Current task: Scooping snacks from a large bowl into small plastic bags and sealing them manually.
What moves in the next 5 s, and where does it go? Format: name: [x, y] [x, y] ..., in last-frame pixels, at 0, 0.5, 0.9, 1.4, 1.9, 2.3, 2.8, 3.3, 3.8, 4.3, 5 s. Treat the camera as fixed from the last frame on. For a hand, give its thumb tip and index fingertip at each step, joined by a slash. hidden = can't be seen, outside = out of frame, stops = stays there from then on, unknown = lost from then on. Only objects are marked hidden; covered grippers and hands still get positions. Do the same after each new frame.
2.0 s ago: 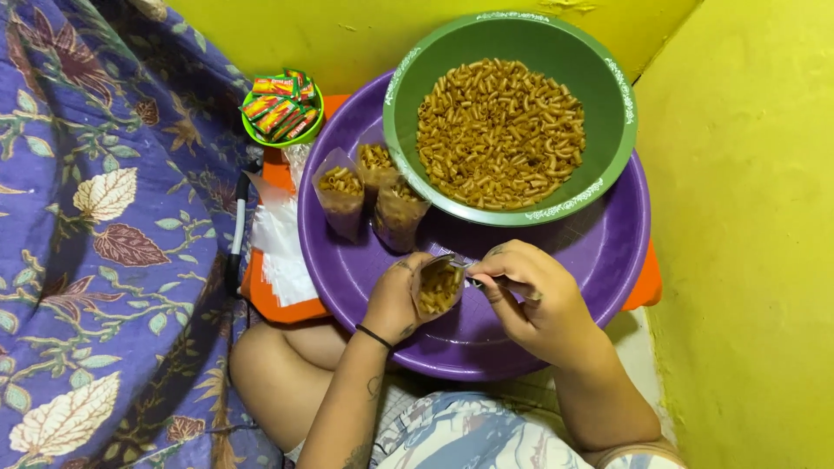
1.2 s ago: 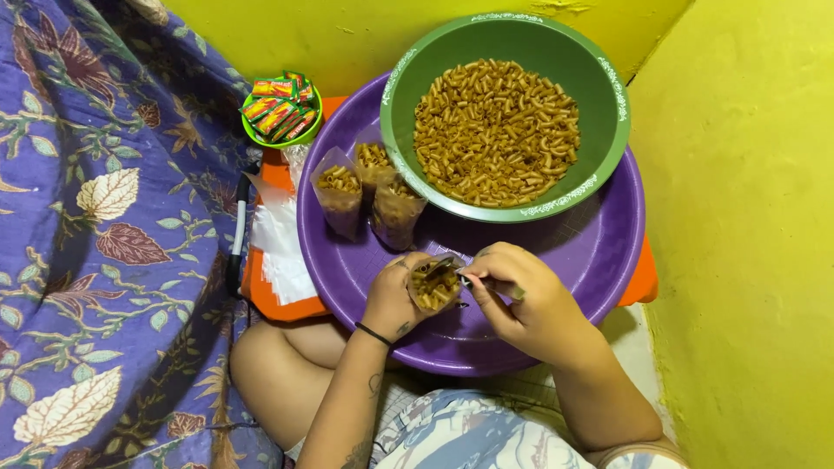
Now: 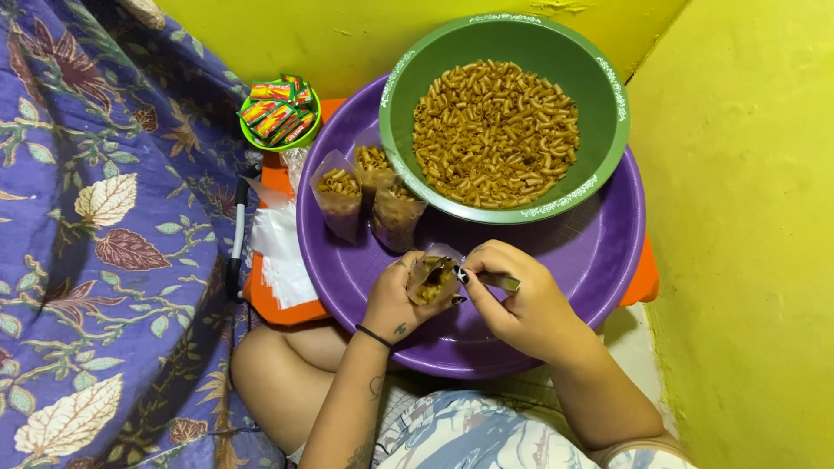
small plastic bag filled with snacks: [433, 280] [434, 279] [433, 280] [432, 281] [430, 279] [429, 285] [420, 267] [427, 273] stops
left hand: [456, 303]/[432, 265] [455, 302]/[432, 261] [458, 317]/[432, 262] [453, 301]/[430, 265] [453, 311]/[439, 260] [443, 302]/[430, 262] [449, 284]/[425, 252] [449, 298]/[433, 261] [451, 294]/[424, 243] [447, 292]/[421, 242] [453, 295]/[427, 253]

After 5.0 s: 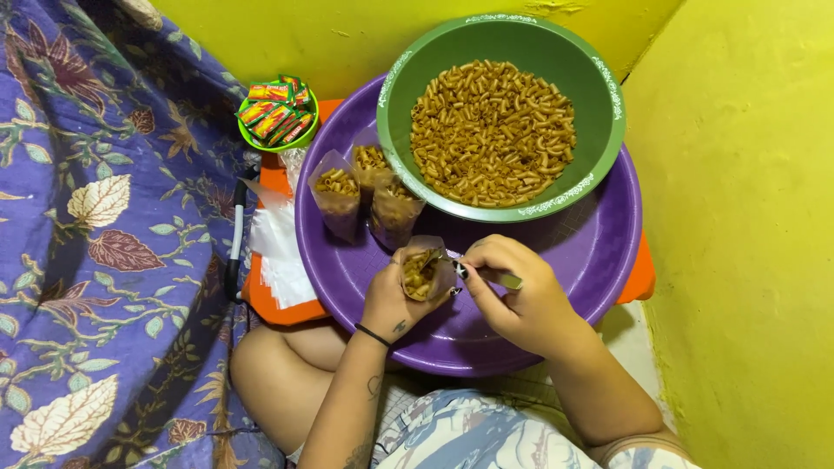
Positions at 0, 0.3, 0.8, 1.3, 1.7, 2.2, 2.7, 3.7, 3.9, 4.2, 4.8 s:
metal spoon: [465, 266] [465, 269] [471, 267] [471, 264] [474, 263] [468, 269] [466, 270] [520, 130] [510, 143] [509, 143] [509, 176]
small plastic bag filled with snacks: [424, 271] [424, 271] [427, 269] [427, 275] [428, 276] [430, 278] [429, 276] [428, 275] [427, 277] [431, 282] [437, 282]
left hand: [452, 293]/[426, 251] [453, 295]/[426, 256] [452, 297]/[427, 252] [449, 299]/[428, 252] [445, 295]/[427, 255] [444, 299]/[427, 258] [441, 289]/[430, 259] [457, 305]/[418, 247] stops
right hand: [465, 263]/[463, 275] [462, 265]/[464, 283] [473, 267]/[470, 282] [467, 264]/[467, 282] [471, 260]/[468, 278] [463, 264]/[463, 284] [463, 267]/[463, 284] [547, 118]/[536, 115] [529, 133]/[522, 129] [532, 127]/[520, 126] [542, 151]/[532, 149]

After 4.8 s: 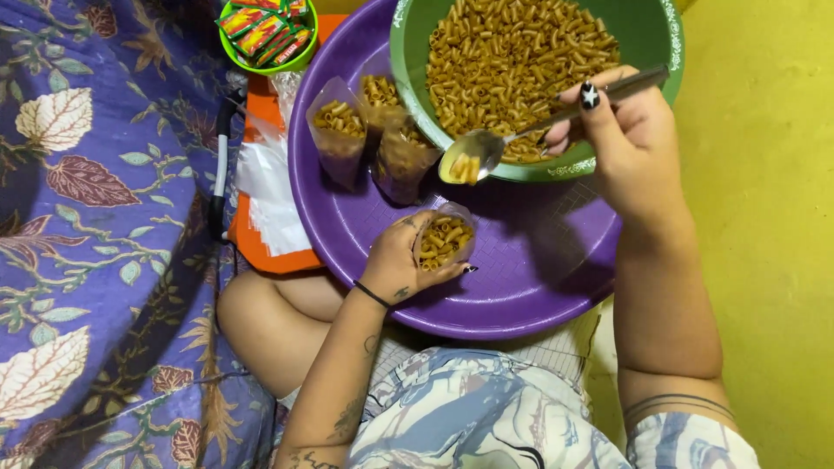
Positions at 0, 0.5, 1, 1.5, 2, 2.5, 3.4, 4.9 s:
metal spoon: [541, 125] [501, 232] [484, 256] [492, 248] [516, 214] [466, 225] [476, 216] [392, 192]
small plastic bag filled with snacks: [443, 240] [440, 242] [441, 243] [440, 239] [440, 242] [443, 246] [433, 237] [350, 170]
left hand: [463, 270]/[443, 220] [454, 264]/[445, 221] [455, 268]/[445, 221] [462, 269]/[439, 212] [466, 270]/[427, 206] [432, 254]/[386, 241] [432, 237]/[410, 207] [348, 199]/[331, 200]
right hand: [587, 97]/[573, 95] [526, 248]/[520, 238] [480, 259]/[479, 257] [492, 241]/[487, 237] [512, 212]/[489, 216] [471, 234]/[480, 242] [478, 221]/[478, 225] [400, 195]/[384, 182]

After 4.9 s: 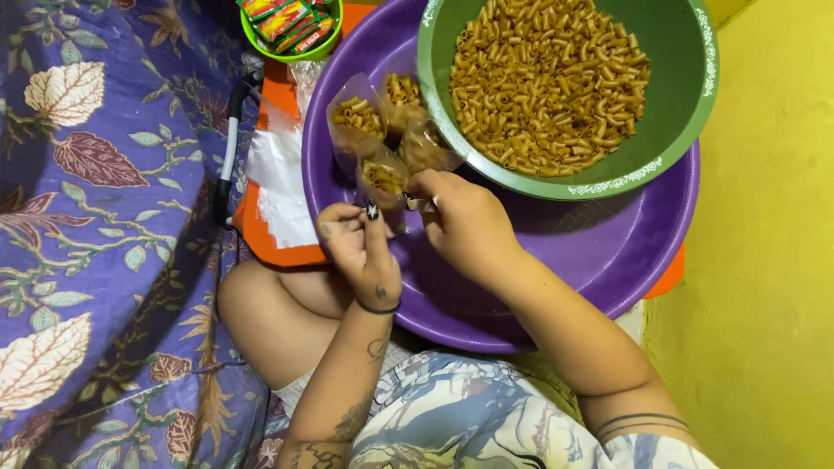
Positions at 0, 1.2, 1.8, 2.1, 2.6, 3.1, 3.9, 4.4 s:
metal spoon: [417, 203] [412, 211] [596, 98] [580, 126] [547, 120] [549, 145] stops
empty clear plastic bag: hidden hidden hidden hidden hidden hidden [364, 197] [454, 275]
stack of clear plastic bags: [281, 185] [281, 185] [281, 185] [281, 185] [281, 185] [252, 152] [263, 216] [269, 198]
left hand: [373, 208]/[355, 208] [398, 230]/[357, 179] [406, 222]/[350, 183] [396, 226]/[353, 181] [370, 210]/[322, 192] [310, 162]/[271, 140] [352, 301]/[374, 239] [310, 242]/[265, 208]
right hand: [427, 208]/[412, 194] [411, 202]/[394, 189] [638, 63]/[608, 60] [577, 100]/[555, 68] [531, 167]/[534, 131] [538, 188]/[558, 151] [453, 286]/[493, 246] [476, 274]/[469, 272]

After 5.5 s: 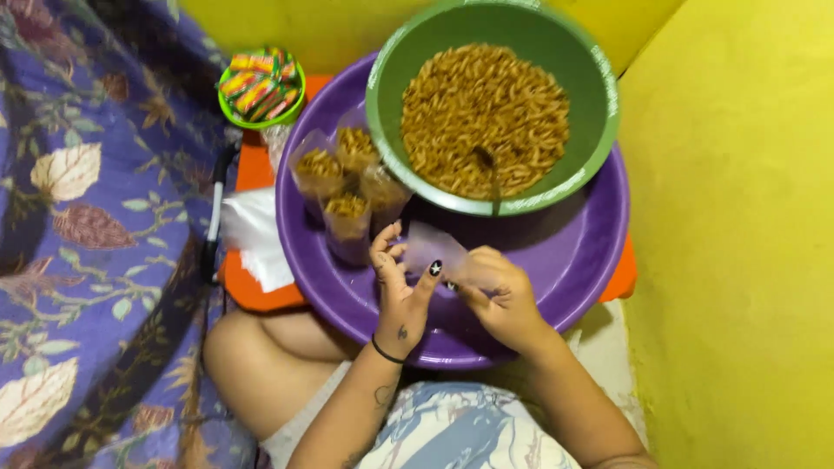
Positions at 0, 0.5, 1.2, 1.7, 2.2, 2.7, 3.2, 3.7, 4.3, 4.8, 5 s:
empty clear plastic bag: [440, 254] [453, 280] [448, 270] [446, 273] [451, 277] [446, 270] [429, 246] [437, 244] [430, 249] [433, 252] [435, 254]
left hand: [441, 263]/[395, 228] [453, 276]/[442, 278] [441, 260]/[447, 259] [446, 264]/[444, 275] [446, 263]/[449, 268] [443, 259]/[445, 250] [438, 260]/[448, 280] [446, 263]/[449, 270] [442, 267]/[449, 272] [434, 264]/[442, 290] [444, 268]/[445, 270]
right hand: [453, 280]/[452, 284] [460, 271]/[467, 276] [455, 274]/[460, 283] [456, 272]/[461, 284] [454, 271]/[457, 282] [455, 272]/[462, 282] [453, 276]/[441, 273] [460, 265]/[459, 264] [454, 276]/[442, 270] [458, 265]/[460, 272] [451, 273]/[455, 275]

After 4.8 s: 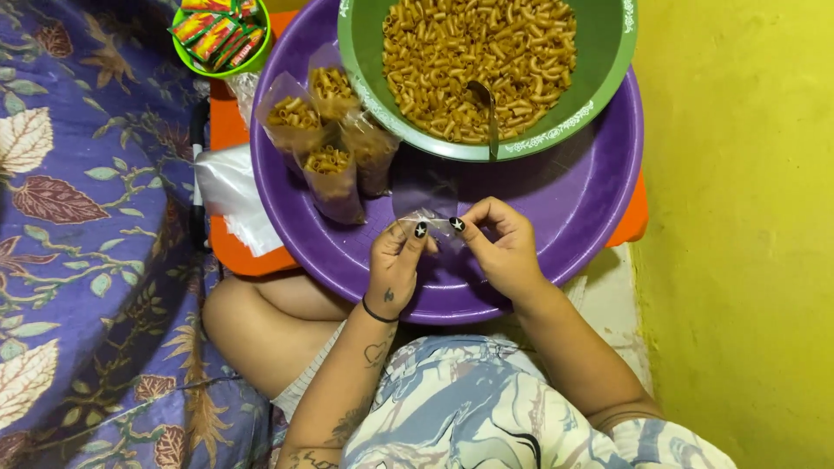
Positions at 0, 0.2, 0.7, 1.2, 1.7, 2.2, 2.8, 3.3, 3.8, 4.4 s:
empty clear plastic bag: [426, 211] [428, 214] [431, 207] [420, 227] [428, 247] [448, 248] [444, 236] [433, 257] [432, 256] [439, 248]
left hand: [426, 224]/[437, 251] [438, 227]/[439, 230] [435, 228]/[446, 230] [437, 235]/[431, 244] [430, 237]/[424, 253] [442, 239]/[440, 245] [439, 249]/[442, 236] [440, 255]/[423, 260] [436, 253]/[415, 262] [433, 240]/[431, 256]
right hand: [454, 223]/[457, 231] [447, 232]/[451, 234] [433, 250]/[439, 247] [447, 232]/[453, 219] [442, 246]/[442, 248] [467, 219]/[459, 234] [460, 222]/[461, 230] [444, 241]/[440, 242] [436, 264]/[446, 263] [450, 245]/[438, 240]

